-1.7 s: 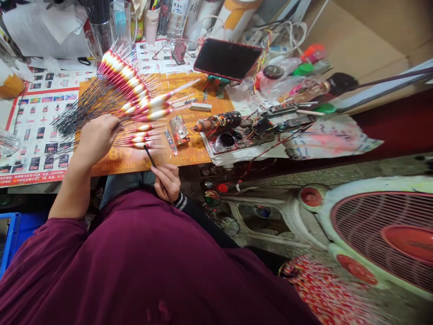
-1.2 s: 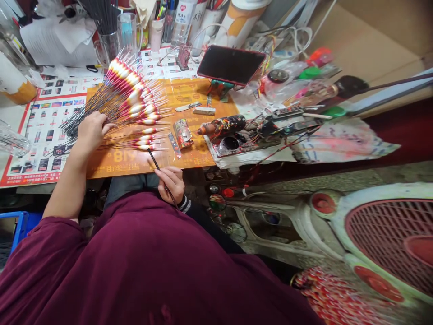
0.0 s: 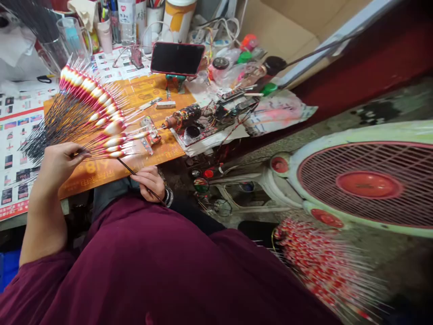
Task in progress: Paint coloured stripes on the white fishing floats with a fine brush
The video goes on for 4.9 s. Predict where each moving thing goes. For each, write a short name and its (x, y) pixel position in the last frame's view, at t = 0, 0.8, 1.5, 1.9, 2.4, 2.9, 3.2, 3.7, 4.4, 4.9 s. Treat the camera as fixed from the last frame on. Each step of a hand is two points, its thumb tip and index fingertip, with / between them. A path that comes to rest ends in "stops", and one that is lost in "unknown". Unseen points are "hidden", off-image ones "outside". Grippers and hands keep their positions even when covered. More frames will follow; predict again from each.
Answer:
large bunch of red-and-white fishing floats: (107, 143) (121, 136) (126, 136) (125, 135) (126, 136) (126, 135) (126, 134) (99, 112) (93, 121) (115, 130)
left hand: (88, 153)/(88, 156) (102, 155)/(99, 159) (108, 152)/(105, 157) (108, 153)/(105, 157) (108, 153)/(103, 158) (109, 153)/(105, 157) (109, 153)/(105, 158) (77, 138)/(81, 143) (76, 141)/(73, 143) (96, 149)/(92, 151)
right hand: (131, 185)/(129, 176) (138, 184)/(130, 176) (138, 182)/(130, 170) (138, 182)/(129, 170) (138, 182)/(129, 171) (138, 182)/(130, 170) (138, 181)/(130, 169) (141, 185)/(131, 176) (139, 185)/(130, 177) (131, 183)/(131, 172)

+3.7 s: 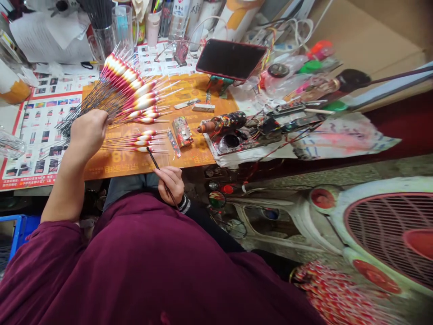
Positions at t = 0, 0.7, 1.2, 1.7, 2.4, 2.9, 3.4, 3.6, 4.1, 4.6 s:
large bunch of red-and-white fishing floats: (135, 99) (126, 107) (159, 118) (166, 121) (164, 125) (163, 127) (162, 128) (163, 128) (117, 68) outside
left hand: (109, 122)/(111, 127) (105, 126)/(101, 127) (127, 136)/(121, 137) (134, 137)/(127, 141) (138, 141)/(129, 145) (139, 141)/(132, 145) (139, 142)/(133, 146) (139, 142)/(132, 146) (101, 127)/(102, 126) outside/(32, 129)
right hand: (160, 181)/(153, 170) (158, 181)/(152, 171) (150, 177)/(152, 167) unknown

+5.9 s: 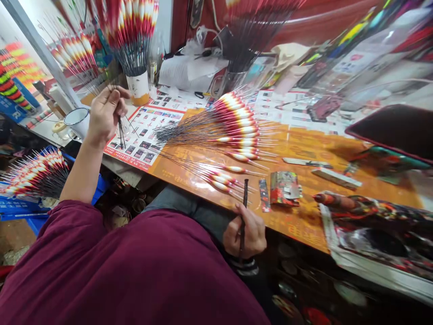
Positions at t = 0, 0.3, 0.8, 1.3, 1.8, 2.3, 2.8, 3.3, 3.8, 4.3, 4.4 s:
thin black paintbrush: (243, 219) (243, 220) (243, 222) (242, 219) (242, 218) (244, 215) (243, 211) (242, 208) stops
large bunch of red-and-white fishing floats: (98, 41) (26, 34) (33, 45) (76, 62) (78, 64) (132, 103) (132, 103) (132, 103) hidden hidden hidden
left hand: (122, 83)/(131, 98) (52, 54)/(68, 62) (75, 67)/(83, 80) (103, 95)/(100, 100) (104, 100)/(99, 111) (148, 131)/(145, 133) (206, 163)/(204, 157) (207, 133)/(208, 133) (217, 146)/(218, 142) (212, 138)/(202, 141) (212, 140)/(202, 141)
right hand: (234, 216)/(238, 206) (235, 216)/(240, 205) (235, 214)/(237, 205) (235, 214)/(239, 205) (234, 213)/(239, 205) (233, 214)/(237, 204) (235, 214)/(241, 200) (232, 212)/(240, 200) (233, 212)/(239, 200) (235, 211)/(242, 199) (235, 210)/(242, 198)

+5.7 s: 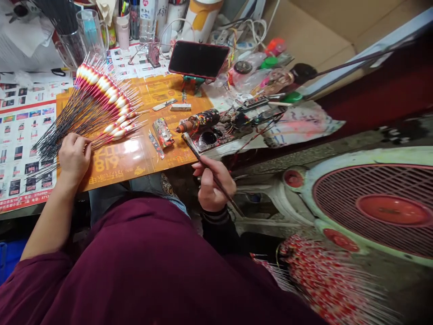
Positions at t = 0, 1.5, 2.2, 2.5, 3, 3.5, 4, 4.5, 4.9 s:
thin black paintbrush: (211, 173) (264, 156) (270, 152) (268, 151) (264, 161) (225, 173) (156, 176) (146, 177) (146, 176)
small bunch of red-and-white fishing floats: (105, 139) (105, 139) (105, 139) (119, 140) (126, 137) (134, 137) (141, 139) (147, 140) (146, 141)
left hand: (90, 144)/(91, 145) (105, 154)/(104, 149) (105, 154)/(105, 150) (105, 154)/(107, 149) (111, 152)/(113, 147) (120, 146)/(117, 147) (123, 147)/(122, 150) stops
right hand: (205, 170)/(200, 158) (245, 142)/(231, 142) (264, 140)/(242, 138) (263, 140)/(242, 140) (249, 148)/(235, 144) (225, 173)/(213, 165) (156, 184)/(149, 174) (146, 183)/(138, 172) (144, 182)/(137, 170)

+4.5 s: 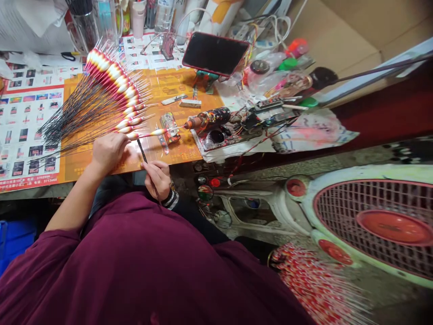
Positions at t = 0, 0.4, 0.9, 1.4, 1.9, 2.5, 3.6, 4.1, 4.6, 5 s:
small bunch of red-and-white fishing floats: (152, 134) (151, 134) (151, 134) (130, 124) (121, 128) (122, 124) (151, 126) stops
left hand: (129, 140)/(126, 143) (129, 140)/(127, 143) (128, 140)/(126, 143) (112, 136)/(109, 135) (102, 138)/(100, 138) (105, 131)/(103, 134) (129, 136)/(127, 138) stops

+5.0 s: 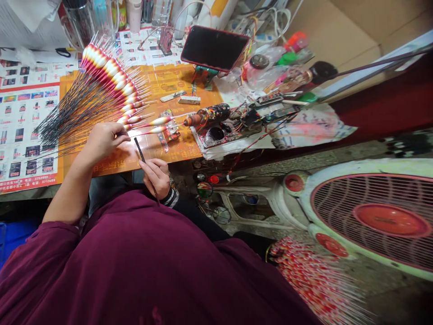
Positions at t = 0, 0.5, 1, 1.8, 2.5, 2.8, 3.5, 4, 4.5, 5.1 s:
small bunch of red-and-white fishing floats: (151, 126) (150, 128) (149, 126) (117, 112) (143, 122) (147, 123) (148, 126) (148, 127) (126, 113) (118, 118)
left hand: (128, 138)/(127, 139) (129, 139)/(127, 141) (124, 135)/(124, 138) (96, 128)/(94, 131) (121, 132)/(119, 135) (125, 135)/(124, 137) (124, 138)/(125, 139) (125, 138)/(125, 139) (99, 129)/(101, 132) (96, 134)/(94, 137)

